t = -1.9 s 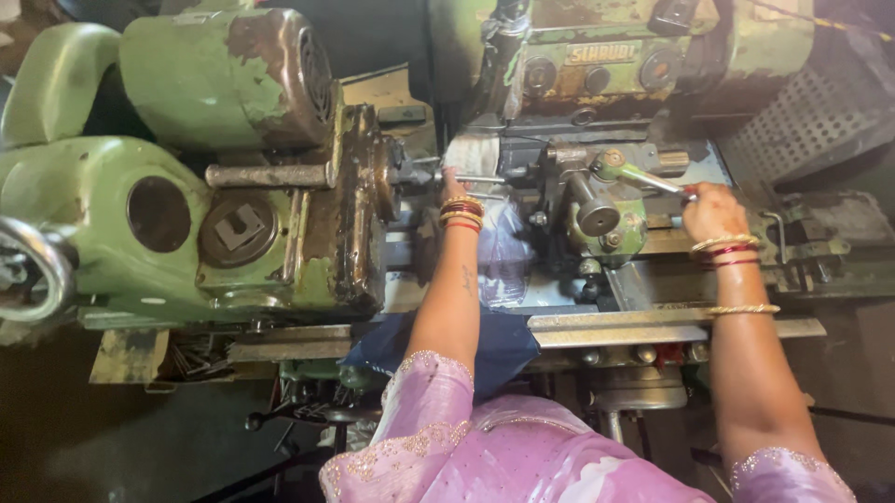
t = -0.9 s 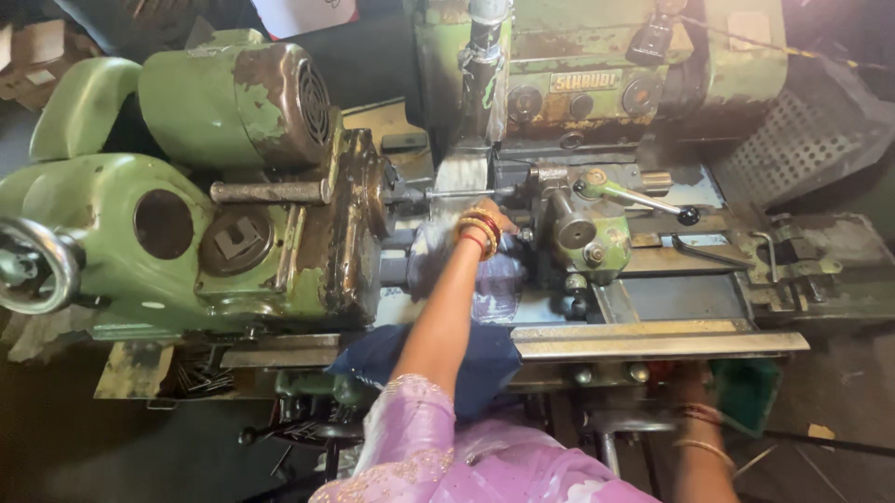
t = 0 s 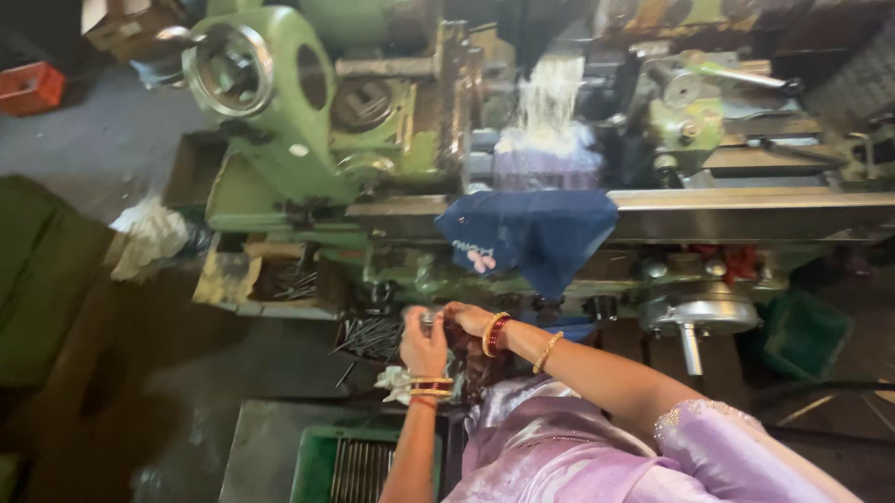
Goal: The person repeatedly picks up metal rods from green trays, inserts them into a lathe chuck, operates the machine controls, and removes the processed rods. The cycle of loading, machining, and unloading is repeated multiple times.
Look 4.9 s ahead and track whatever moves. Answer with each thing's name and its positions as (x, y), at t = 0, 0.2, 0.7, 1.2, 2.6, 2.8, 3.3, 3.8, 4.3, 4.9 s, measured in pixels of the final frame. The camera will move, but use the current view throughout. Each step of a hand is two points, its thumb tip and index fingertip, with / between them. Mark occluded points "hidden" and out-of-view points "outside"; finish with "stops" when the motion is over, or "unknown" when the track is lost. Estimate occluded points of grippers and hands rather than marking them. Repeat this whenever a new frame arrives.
thin steel rod: hidden hidden (416, 360) (388, 459) hidden hidden hidden hidden hidden hidden
thin steel rod: hidden hidden hidden hidden outside (353, 446) (417, 379) hidden hidden hidden
small steel clamping ring: (428, 320) (408, 331) (401, 339) (444, 281) (471, 285) (428, 323) (408, 346) (443, 329) (476, 332) (390, 364)
small hex key: hidden hidden hidden (457, 282) (483, 290) (441, 325) hidden hidden hidden (595, 288)
left hand: (436, 314)/(421, 312) (421, 327)/(405, 325) (415, 358)/(402, 350) (396, 444)/(392, 432) outside (370, 437)/(353, 426) (410, 355)/(402, 340) (462, 338)/(451, 323) (490, 319)/(474, 331) (405, 331)/(395, 353)
right hand: (449, 312)/(441, 316) (426, 315)/(421, 322) (418, 337)/(426, 354) (455, 281)/(458, 281) (480, 284)/(485, 293) (437, 317)/(443, 327) (432, 342)/(427, 343) (457, 313)/(465, 330) (488, 312)/(490, 341) (582, 285)/(577, 292)

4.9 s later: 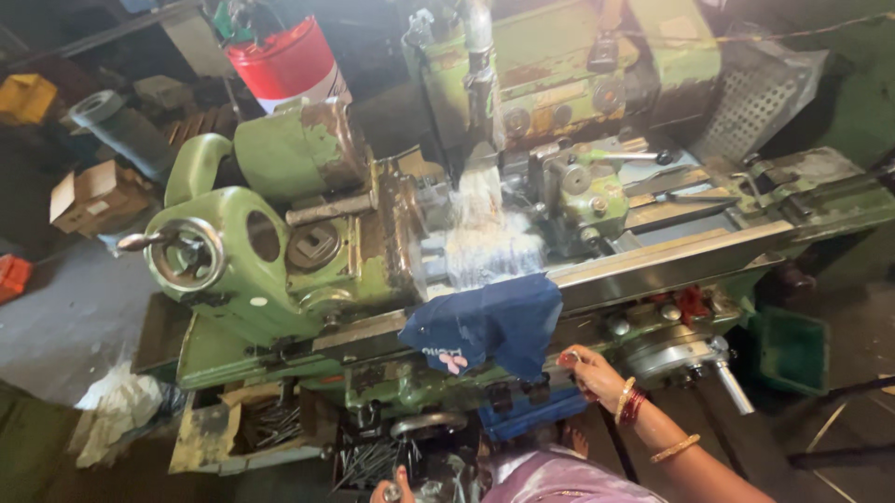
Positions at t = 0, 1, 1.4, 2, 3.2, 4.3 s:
small steel clamping ring: (392, 493) (403, 492) (408, 491) hidden (472, 188) (476, 182)
small hex key: (575, 356) (535, 371) (550, 376) hidden hidden hidden
left hand: (401, 451)/(395, 479) (399, 465)/(391, 495) (425, 468)/(416, 496) (475, 166)/(480, 174) (475, 175)/(472, 193) (481, 170)/(491, 185)
right hand: (562, 356)/(559, 365) (525, 376)/(522, 383) (539, 381)/(537, 388) (646, 137)/(647, 130) (665, 169)/(658, 159) (667, 167)/(659, 158)

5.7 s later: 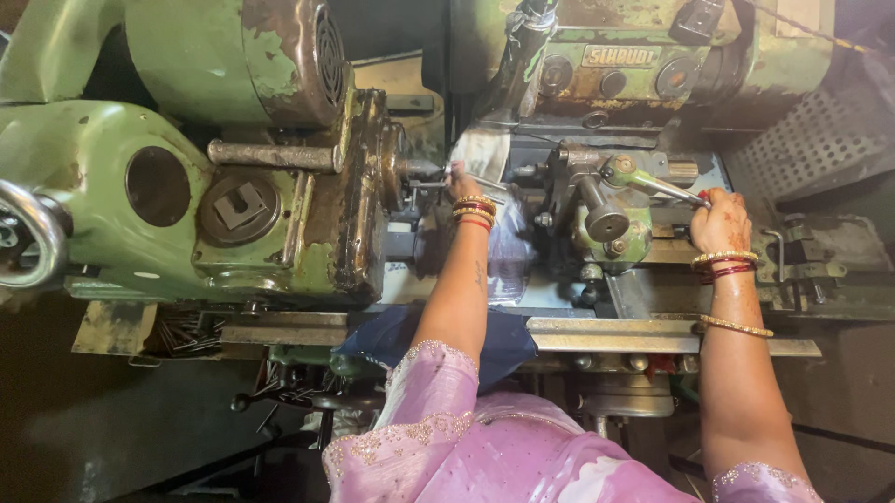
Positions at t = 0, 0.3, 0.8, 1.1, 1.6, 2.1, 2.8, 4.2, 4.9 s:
thin steel rod: (478, 194) (484, 191) (485, 190) (484, 187) hidden hidden (319, 497) outside hidden
small steel clamping ring: hidden hidden hidden hidden hidden (301, 265) (327, 460) (455, 365) (459, 344)
left hand: (450, 151)/(455, 160) (445, 149)/(462, 159) (445, 149)/(459, 157) (449, 146)/(457, 159) (523, 202)/(513, 200) (314, 274)/(294, 258) (339, 462)/(319, 452) outside outside
right hand: (702, 204)/(702, 194) (703, 201)/(701, 191) (679, 232)/(688, 228) (719, 226)/(715, 188) (717, 328)/(736, 324) (652, 392)/(672, 389) (338, 436)/(334, 438) (465, 370)/(467, 376) (472, 347)/(473, 353)

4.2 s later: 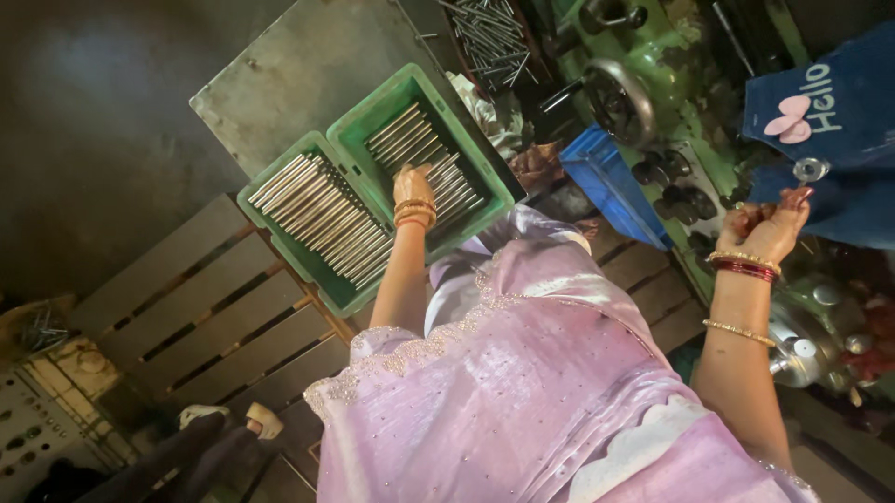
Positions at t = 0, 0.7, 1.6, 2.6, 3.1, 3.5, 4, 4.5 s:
thin steel rod: hidden hidden (354, 238) (620, 144) hidden hidden hidden hidden
small steel clamping ring: (810, 169) (814, 157) (735, 132) (688, 104) (668, 111) (688, 162) (545, 114) (802, 157)
small hex key: (803, 187) hidden hidden (719, 129) hidden hidden hidden outside
left hand: (420, 174)/(431, 156) (375, 250)/(378, 237) (352, 200)/(358, 194) (673, 106)/(681, 89) (699, 119)/(681, 108) (712, 175)/(680, 157) (583, 122)/(556, 121) (846, 177)/(796, 162)
right hand: (821, 183)/(792, 189) (834, 173)/(803, 178) (738, 147)/(722, 155) (730, 126)/(731, 125) (694, 126)/(664, 126) (736, 187)/(698, 187) (774, 290)/(762, 290) outside/(893, 237)

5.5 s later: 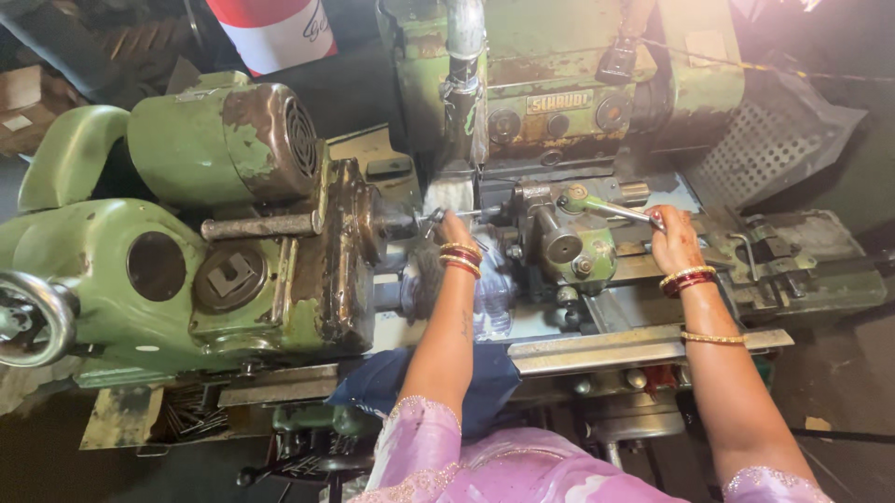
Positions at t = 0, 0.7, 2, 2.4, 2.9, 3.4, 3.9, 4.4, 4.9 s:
thin steel rod: (467, 212) (467, 212) (463, 215) (462, 228) (460, 243) (460, 236) (462, 228) (462, 245) (435, 247)
thin steel rod: hidden (473, 231) hidden (457, 217) (455, 230) (455, 222) (457, 216) stops
left hand: (446, 204)/(451, 214) (442, 201)/(450, 206) (441, 198)/(441, 199) (429, 191)/(437, 197) (424, 207)/(427, 221) (424, 208)/(435, 215) (415, 199)/(432, 202) (459, 201)/(462, 207) (455, 256)/(428, 247)
right hand: (663, 228)/(650, 211) (663, 233)/(652, 217) (661, 228)/(652, 216) (647, 235)/(645, 228) (659, 214)/(655, 204) (658, 210)/(654, 203) (655, 237)/(650, 219) (866, 324)/(868, 320) (686, 395)/(697, 394)

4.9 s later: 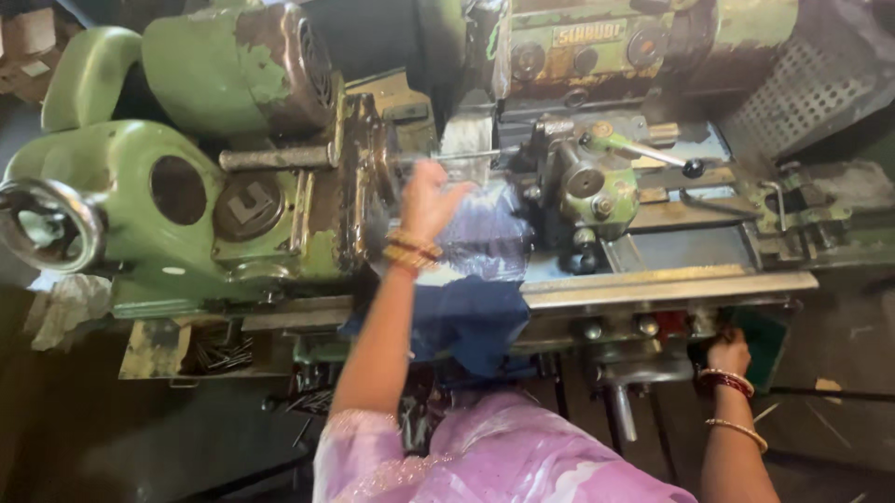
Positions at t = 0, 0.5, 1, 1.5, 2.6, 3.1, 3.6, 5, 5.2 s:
thin steel rod: (450, 182) hidden hidden hidden hidden hidden outside hidden hidden
small steel clamping ring: hidden (308, 398) (348, 453) (369, 483) (345, 470) (376, 365) (462, 352) stops
left hand: (470, 188)/(443, 179) (318, 383)/(304, 390) (356, 456)/(339, 453) (362, 491)/(348, 481) (347, 474)/(332, 475) (374, 475)/(360, 466) outside outside outside
right hand: (695, 338)/(706, 338) (434, 385)/(433, 388) (359, 436)/(366, 451) (376, 459)/(385, 475) (359, 440)/(368, 455) (394, 364)/(392, 361) (478, 355)/(480, 359) (481, 355)/(484, 362) (476, 361)/(479, 365)

